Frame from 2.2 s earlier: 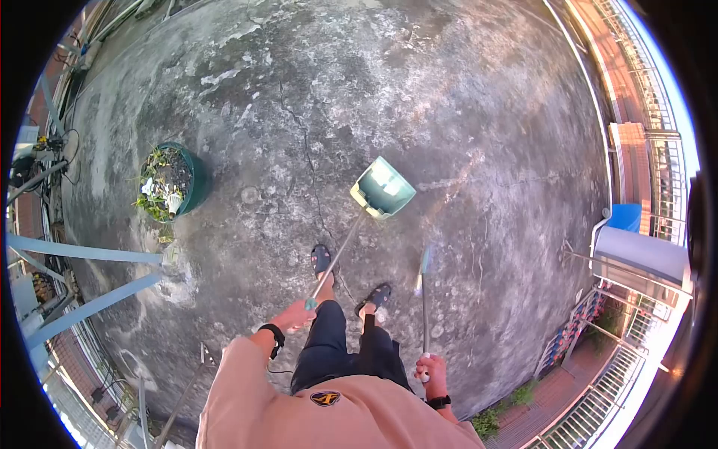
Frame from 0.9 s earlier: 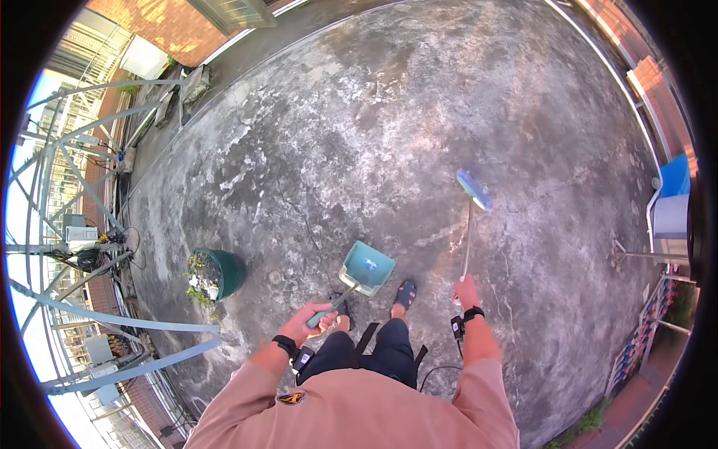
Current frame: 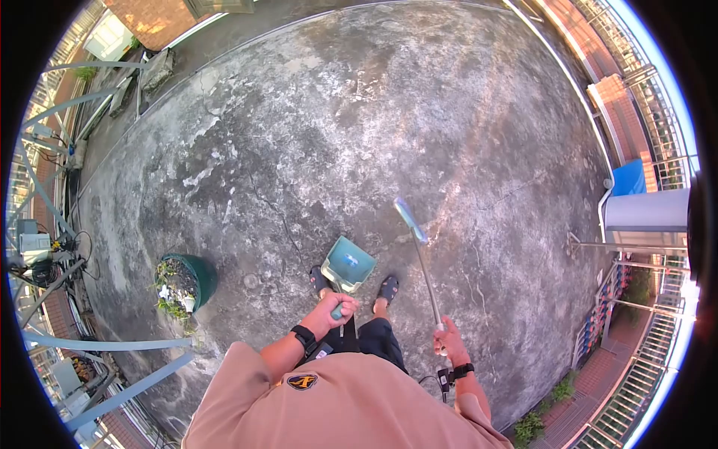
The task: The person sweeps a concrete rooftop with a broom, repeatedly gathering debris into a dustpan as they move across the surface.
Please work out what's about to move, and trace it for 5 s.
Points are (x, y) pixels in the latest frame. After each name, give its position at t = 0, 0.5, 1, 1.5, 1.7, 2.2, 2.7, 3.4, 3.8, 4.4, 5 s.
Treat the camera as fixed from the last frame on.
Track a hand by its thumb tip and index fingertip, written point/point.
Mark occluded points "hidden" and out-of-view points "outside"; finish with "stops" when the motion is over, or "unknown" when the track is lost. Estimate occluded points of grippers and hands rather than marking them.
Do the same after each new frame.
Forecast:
green long-handled dustpan: (348, 265) (377, 249) (366, 263) (367, 225) (365, 199) (335, 161) (298, 137) (289, 135) (280, 141) (311, 107) (346, 90)
broom with blue head and metal handle: (421, 254) (426, 259) (393, 281) (424, 272) (430, 258) (433, 166) (334, 185) (378, 144) (329, 192) (404, 104) (364, 139)
left hand: (351, 298)/(352, 301) (359, 294)/(358, 297) (329, 272)/(330, 274) (324, 249)/(324, 253) (318, 237)/(322, 243) (309, 197)/(304, 201) (301, 169)/(295, 170) (294, 165)/(289, 166) (298, 164)/(294, 165) (313, 135)/(308, 136) (334, 111)/(330, 111)
right hand: (436, 334)/(442, 318) (401, 332)/(416, 313) (384, 333)/(388, 316) (394, 312)/(396, 306) (404, 311)/(408, 304) (430, 221)/(432, 217) (327, 260)/(337, 247) (371, 200)/(379, 191) (339, 264)/(353, 251) (419, 149)/(423, 145) (398, 194)/(397, 183)

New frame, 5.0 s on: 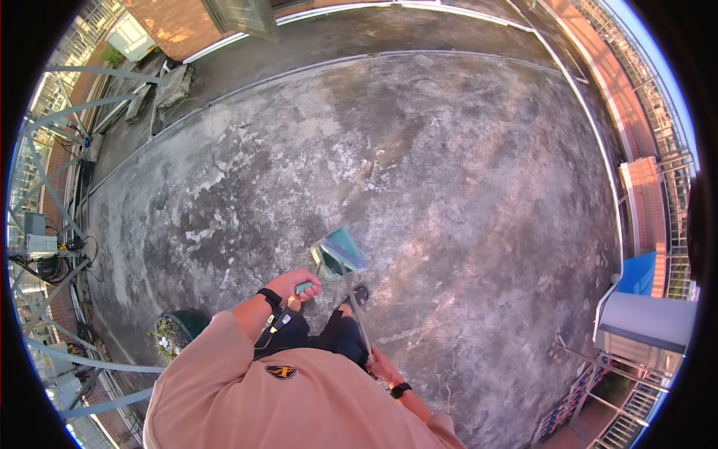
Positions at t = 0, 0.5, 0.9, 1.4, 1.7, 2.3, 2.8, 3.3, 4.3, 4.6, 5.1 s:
green long-handled dustpan: (335, 255) (307, 236) (284, 232) (263, 187) (277, 155) (272, 143) (250, 139) (239, 130) (265, 76) (254, 68) (241, 61)
broom with blue head and metal handle: (351, 292) (391, 247) (324, 266) (344, 192) (377, 152) (303, 180) (308, 166) (277, 135) (283, 106) (303, 74) (267, 97)
left hand: (318, 283)/(313, 285) (321, 265)/(315, 265) (317, 260)/(315, 262) (270, 222)/(264, 223) (269, 190)/(264, 192) (271, 165)/(267, 167) (263, 161)/(259, 163) (244, 147)/(241, 149) (246, 89)/(248, 93) (238, 83)/(233, 84) (237, 73)/(232, 74)
right hand: (367, 365)/(371, 347) (380, 312)/(388, 302) (329, 339)/(337, 325) (358, 268)/(367, 258) (378, 202)/(388, 192) (322, 246)/(326, 233) (286, 222)/(300, 218) (271, 189)/(291, 187) (290, 143)/(295, 143) (297, 104)/(305, 105) (248, 131)/(258, 131)

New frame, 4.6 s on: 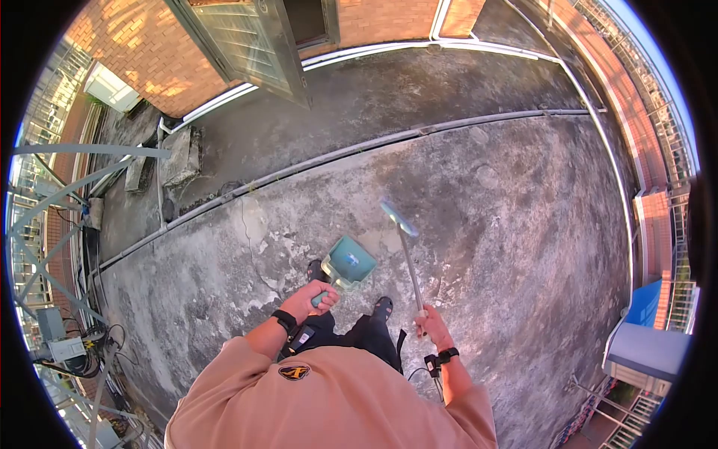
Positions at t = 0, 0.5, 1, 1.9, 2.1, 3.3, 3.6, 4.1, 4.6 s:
green long-handled dustpan: (349, 262) (313, 227) (328, 203) (367, 155) (361, 150) (488, 148) (481, 132) (484, 94) (480, 101)
broom with blue head and metal handle: (407, 254) (352, 266) (387, 211) (375, 192) (387, 187) (465, 199) (474, 174) (512, 148) (454, 145)
left hand: (334, 291)/(327, 293) (317, 257)/(310, 258) (314, 230)/(310, 232) (336, 162)/(338, 171) (333, 160)/(332, 165) (464, 146)/(462, 143) (462, 132)/(458, 128) (464, 94)/(460, 91) (464, 92)/(461, 90)
right hand: (417, 320)/(419, 310) (357, 343)/(362, 332) (399, 280)/(405, 269) (392, 267)/(397, 248) (387, 255)/(392, 246) (427, 241)/(437, 241) (455, 213)/(456, 214) (489, 162)/(492, 167) (434, 173)/(434, 174)

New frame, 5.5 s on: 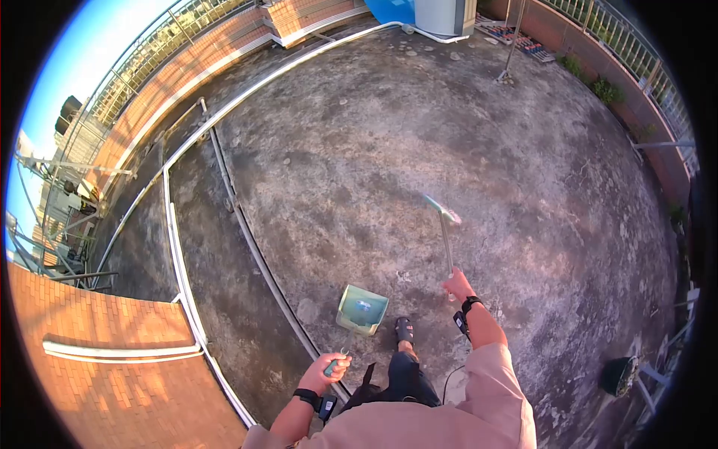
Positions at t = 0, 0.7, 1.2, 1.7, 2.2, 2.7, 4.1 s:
green long-handled dustpan: (362, 310) (332, 275) (344, 267) (350, 267) (415, 237) (463, 216) (438, 189)
broom with blue head and metal handle: (445, 233) (371, 308) (436, 282) (374, 299) (492, 236) (469, 252) (462, 207)
left hand: (341, 358)/(347, 361) (322, 308)/(316, 310) (327, 314)/(324, 316) (335, 297)/(328, 295) (387, 274)/(388, 278) (441, 244)/(434, 241) (436, 215)/(431, 213)
right hand: (443, 285)/(448, 274) (395, 375)/(401, 356) (415, 341)/(426, 329) (373, 368)/(376, 361) (489, 284)/(492, 278) (461, 321)/(465, 313) (457, 264)/(458, 266)

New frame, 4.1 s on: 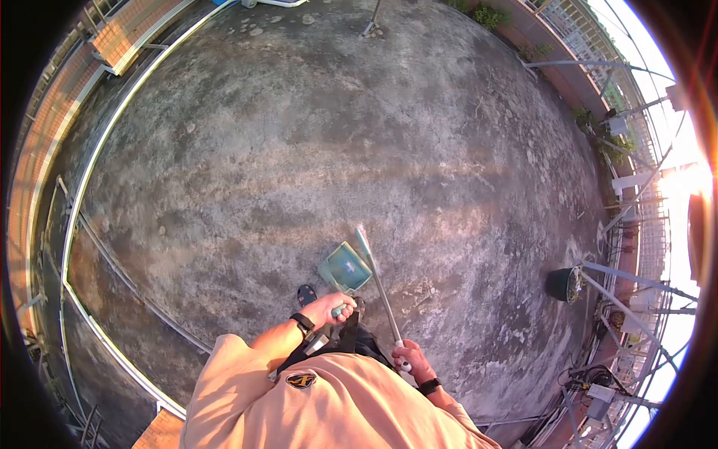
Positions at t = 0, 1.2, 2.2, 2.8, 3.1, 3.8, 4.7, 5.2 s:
green long-handled dustpan: (344, 269) (425, 183) (399, 175) (384, 189) (357, 209) (306, 253) (277, 225) (266, 243)
broom with blue head and metal handle: (377, 278) (429, 202) (424, 120) (416, 205) (373, 163) (367, 232) (297, 179) (285, 195)
left hand: (354, 304)/(349, 304) (424, 220)/(417, 221) (414, 205)/(410, 211) (404, 219)/(400, 225) (383, 234)/(382, 242) (344, 240)/(342, 248) (316, 239)/(317, 246) (301, 245)/(301, 254)
right hand: (396, 350)/(396, 348) (448, 268)/(446, 249) (446, 161)/(442, 151) (479, 236)/(466, 226) (433, 188)/(421, 178) (446, 242)/(432, 228) (373, 185)/(356, 176) (360, 178)/(347, 175)

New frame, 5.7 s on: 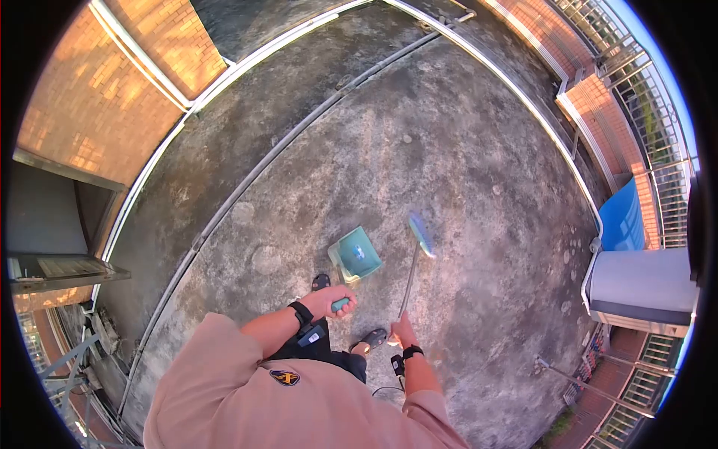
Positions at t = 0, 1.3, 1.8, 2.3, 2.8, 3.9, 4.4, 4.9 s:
green long-handled dustpan: (355, 255) (397, 170) (368, 146) (323, 103) (338, 106) (501, 161) (506, 142) (506, 157)
broom with blue head and metal handle: (413, 268) (425, 191) (400, 169) (385, 118) (354, 162) (519, 239) (471, 175) (490, 231)
left hand: (355, 300)/(349, 300) (384, 202)/(378, 204) (367, 176)/(360, 175) (330, 131)/(321, 131) (332, 134)/(325, 133) (474, 158)/(473, 151) (493, 150)/(493, 144) (480, 149)/(480, 145)
right hand: (393, 323)/(402, 311) (429, 260)/(433, 248) (430, 239)/(429, 230) (386, 160)/(391, 157) (379, 232)/(386, 228) (492, 242)/(496, 251) (435, 183)/(444, 192) (457, 211)/(456, 222)

